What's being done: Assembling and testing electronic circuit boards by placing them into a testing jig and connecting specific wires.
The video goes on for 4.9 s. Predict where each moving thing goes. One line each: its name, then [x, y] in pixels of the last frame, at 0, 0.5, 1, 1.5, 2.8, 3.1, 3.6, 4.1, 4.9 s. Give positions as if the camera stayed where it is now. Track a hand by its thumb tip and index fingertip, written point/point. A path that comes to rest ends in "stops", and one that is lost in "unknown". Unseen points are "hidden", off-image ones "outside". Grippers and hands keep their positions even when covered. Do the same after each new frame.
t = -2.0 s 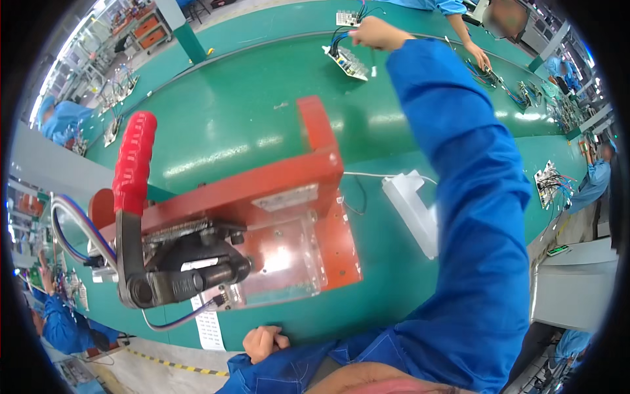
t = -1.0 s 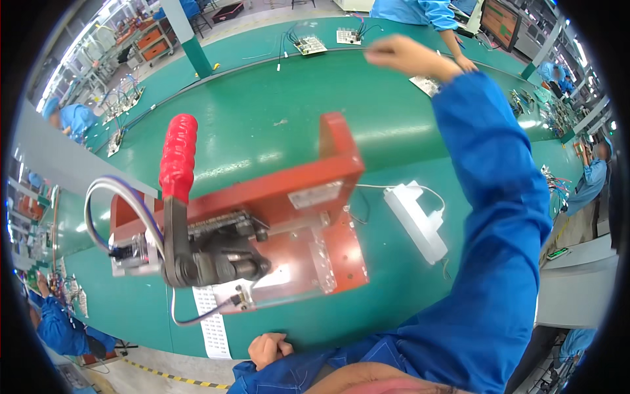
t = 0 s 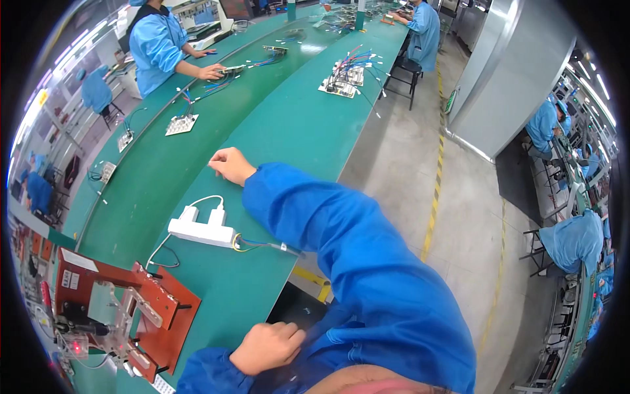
left hand: [298, 343]/[294, 341] [302, 336]/[301, 334] [302, 333]/[304, 330] [301, 331]/[301, 331] [306, 334]/[302, 331] stops
right hand: [208, 163]/[209, 166] [210, 165]/[212, 166] [210, 166]/[211, 166] [211, 166]/[212, 166] [209, 170]/[210, 170] [210, 172]/[210, 171] [209, 171]/[209, 171] [209, 173]/[209, 174] [209, 176]/[209, 176]

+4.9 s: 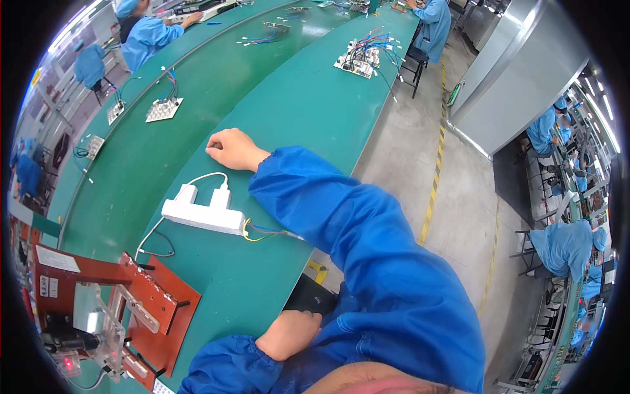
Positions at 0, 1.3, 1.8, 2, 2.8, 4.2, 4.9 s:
circuit board with display and red and blue wires: [163, 109] [163, 109] [163, 109] [163, 109] [163, 109] [163, 109] [156, 128]
left hand: [313, 330]/[311, 324] [334, 300]/[327, 306] [325, 316]/[317, 316] [323, 321]/[317, 320] [326, 319]/[319, 317] [307, 300]/[308, 295] [289, 295]/[292, 294]
right hand: [210, 151]/[210, 151] [218, 142]/[218, 139] [224, 138]/[226, 137] [220, 141]/[220, 140] [222, 139]/[223, 140] [175, 121]/[166, 107] [173, 125]/[172, 120]

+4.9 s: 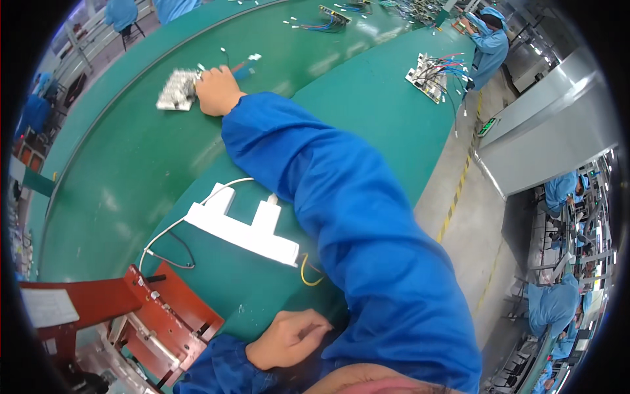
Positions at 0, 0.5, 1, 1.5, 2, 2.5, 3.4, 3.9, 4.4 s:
circuit board with display and red and blue wires: [179, 91] [266, 152] outside [205, 393] [128, 312] [131, 307] [148, 378] stops
left hand: [323, 330]/[326, 329] [327, 329]/[340, 321] outside outside unknown
right hand: [203, 94]/[203, 88] [327, 196]/[335, 185] outside outside [134, 341]/[164, 345] [140, 344]/[139, 320] outside/[203, 393] outside outside

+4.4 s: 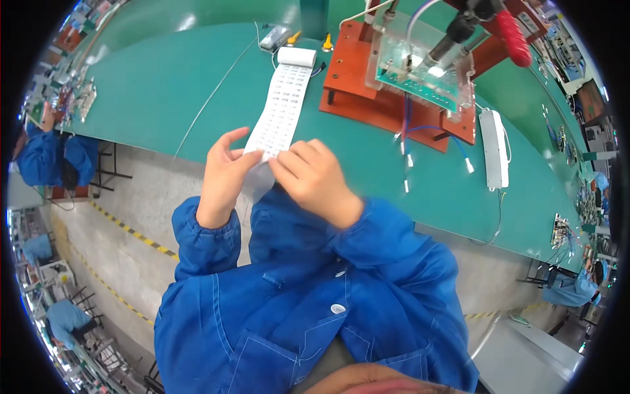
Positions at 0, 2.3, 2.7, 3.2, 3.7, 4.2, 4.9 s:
circuit board with display and red and blue wires: [417, 89] [420, 71] [412, 175] [373, 189] [368, 192] [382, 192] [382, 195]
left hand: [258, 150]/[247, 129] [340, 184]/[344, 184] [345, 204]/[353, 164] [365, 214]/[385, 160] [366, 221]/[376, 160] [376, 216]/[395, 161] [376, 219]/[396, 164]
right hand: [285, 173]/[278, 164] [460, 104]/[457, 90] [444, 169]/[442, 136] [392, 160]/[395, 128] [390, 175]/[397, 141] [417, 161]/[421, 143] [416, 189]/[418, 189]

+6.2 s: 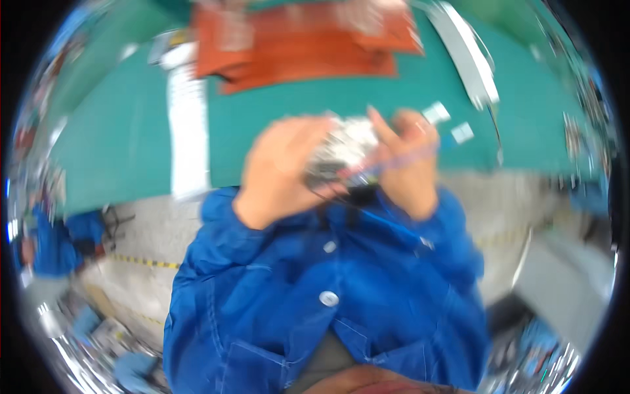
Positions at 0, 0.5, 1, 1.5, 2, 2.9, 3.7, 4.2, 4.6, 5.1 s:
circuit board with display and red and blue wires: [343, 150] [244, 177] [108, 32] stops
left hand: [340, 183]/[331, 125] [248, 214]/[217, 144] [100, 38]/[73, 54] [391, 236]/[389, 228] [359, 231]/[368, 224] [376, 223]/[373, 217] [393, 214]/[389, 209] [383, 218]/[381, 210] [361, 195]/[358, 193] [391, 215]/[387, 210]
right hand: [380, 144]/[372, 117] [407, 117]/[399, 110] [402, 127]/[396, 116] [403, 45]/[412, 61] [436, 36]/[404, 43] [380, 55]/[366, 54] [373, 56]/[357, 41] [373, 56]/[357, 41] [360, 54]/[345, 40] [370, 59]/[355, 45]

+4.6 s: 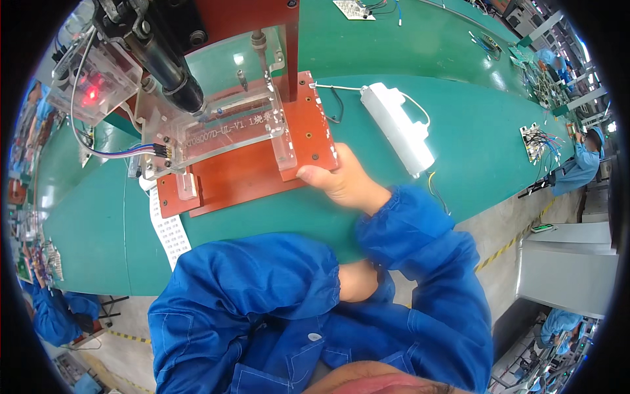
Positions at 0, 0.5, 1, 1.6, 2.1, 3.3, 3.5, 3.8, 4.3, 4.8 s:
left hand: [340, 264]/[336, 262] [361, 285]/[357, 281] [357, 269]/[355, 261] [361, 283]/[357, 280] [356, 283]/[358, 275] [360, 283]/[362, 274] [359, 284]/[361, 275] [358, 283]/[356, 276] [330, 286]/[337, 285] [342, 300]/[349, 290]
right hand: [296, 172]/[285, 154] [306, 172]/[295, 156] [308, 169]/[300, 155] [306, 174]/[295, 157] [308, 170]/[296, 153] stops

